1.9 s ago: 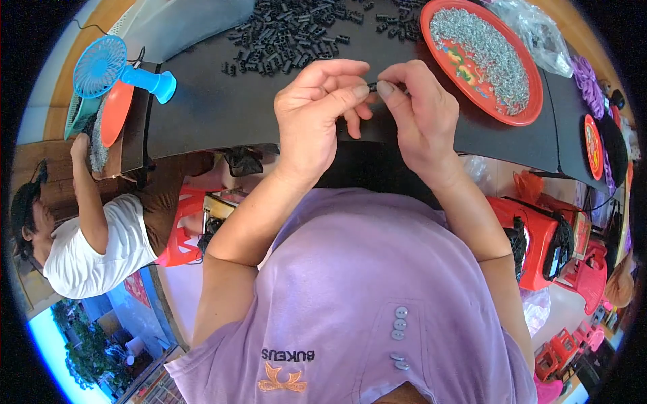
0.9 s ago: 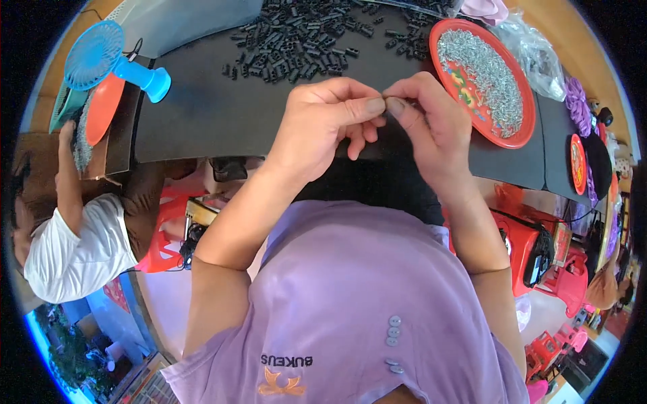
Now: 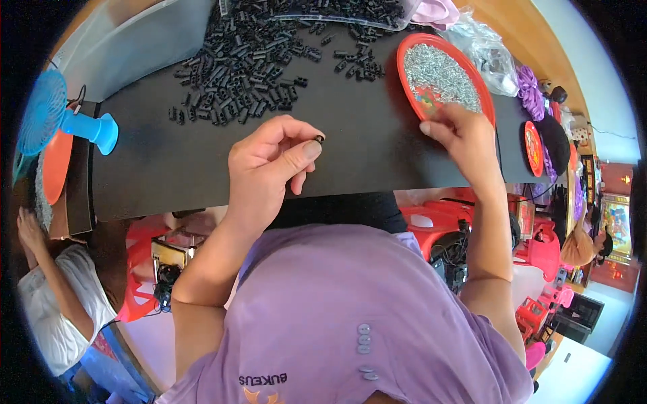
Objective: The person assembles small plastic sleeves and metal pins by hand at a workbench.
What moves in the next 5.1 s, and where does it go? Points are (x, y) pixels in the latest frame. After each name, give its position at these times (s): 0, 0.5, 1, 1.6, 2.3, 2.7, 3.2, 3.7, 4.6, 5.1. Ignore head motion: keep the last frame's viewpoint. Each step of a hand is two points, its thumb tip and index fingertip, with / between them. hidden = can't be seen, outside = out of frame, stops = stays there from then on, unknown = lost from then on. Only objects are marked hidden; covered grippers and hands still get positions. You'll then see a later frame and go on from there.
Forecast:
small black plastic sleeve: (319, 139) (324, 146) (328, 146) (326, 145) (327, 146) (317, 132) (312, 123) (309, 121) (314, 125) (315, 127)
left hand: (314, 144)/(319, 139) (320, 150)/(322, 147) (323, 152)/(324, 149) (323, 152)/(323, 147) (322, 151)/(323, 149) (314, 133)/(317, 132) (308, 126)/(310, 119) (305, 125)/(307, 115) (309, 129)/(310, 118) (310, 129)/(313, 122)
right hand: (432, 121)/(441, 116) (388, 34)/(385, 28) (382, 27)/(376, 17) (344, 39)/(337, 32) (342, 34)/(337, 31) (347, 68)/(341, 54) (331, 101)/(325, 92) (323, 109)/(315, 99) (324, 115)/(325, 107) (323, 118)/(328, 110)

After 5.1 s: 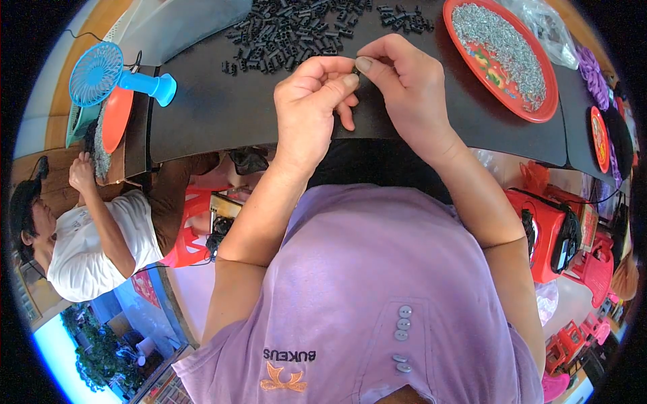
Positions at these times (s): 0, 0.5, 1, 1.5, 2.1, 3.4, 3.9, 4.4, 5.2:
small black plastic sleeve: (356, 72) (357, 73) (358, 73) (359, 74) (357, 79) (359, 79) (355, 76) (354, 79) (376, 79)
right hand: (362, 63)/(367, 56) (362, 65)/(365, 55) (363, 64)/(364, 56) (366, 63)/(366, 59) (363, 75)/(365, 64) (367, 76)/(367, 66) (357, 95)/(362, 68) (352, 91)/(358, 71) (362, 89)/(368, 72)

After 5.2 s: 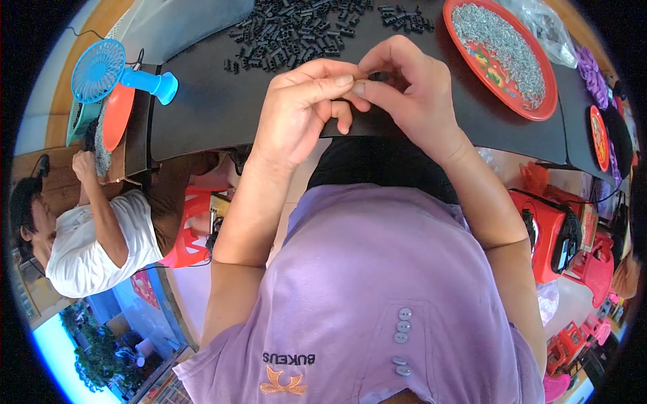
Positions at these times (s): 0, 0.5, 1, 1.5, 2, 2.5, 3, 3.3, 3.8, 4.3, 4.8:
small black plastic sleeve: (377, 77) (382, 83) (387, 81) (370, 70) (366, 76) (367, 81) (362, 81) (365, 81) (366, 82) (365, 85) (368, 77)
left hand: (346, 75)/(361, 75) (368, 81)/(369, 79) (375, 78)/(373, 74) (362, 70)/(361, 68) (358, 74)/(357, 61) (359, 79)/(362, 77) (358, 79)/(359, 77) (359, 81)/(360, 77) (358, 80)/(362, 81) (359, 79)/(362, 84) (353, 71)/(366, 78)
right hand: (363, 87)/(370, 70) (362, 89)/(362, 55) (375, 92)/(359, 53) (385, 72)/(377, 56) (375, 62)/(373, 63) (374, 70)/(371, 62) (367, 70)/(367, 64) (369, 68)/(370, 61) (371, 69)/(371, 62) (370, 77)/(369, 68) (356, 95)/(371, 66)

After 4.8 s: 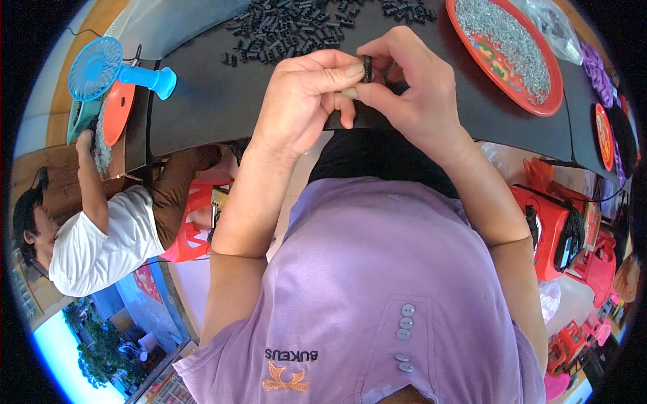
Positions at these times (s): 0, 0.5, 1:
right hand: (355, 87)/(371, 57) (361, 90)/(374, 69) (363, 93)/(377, 75)

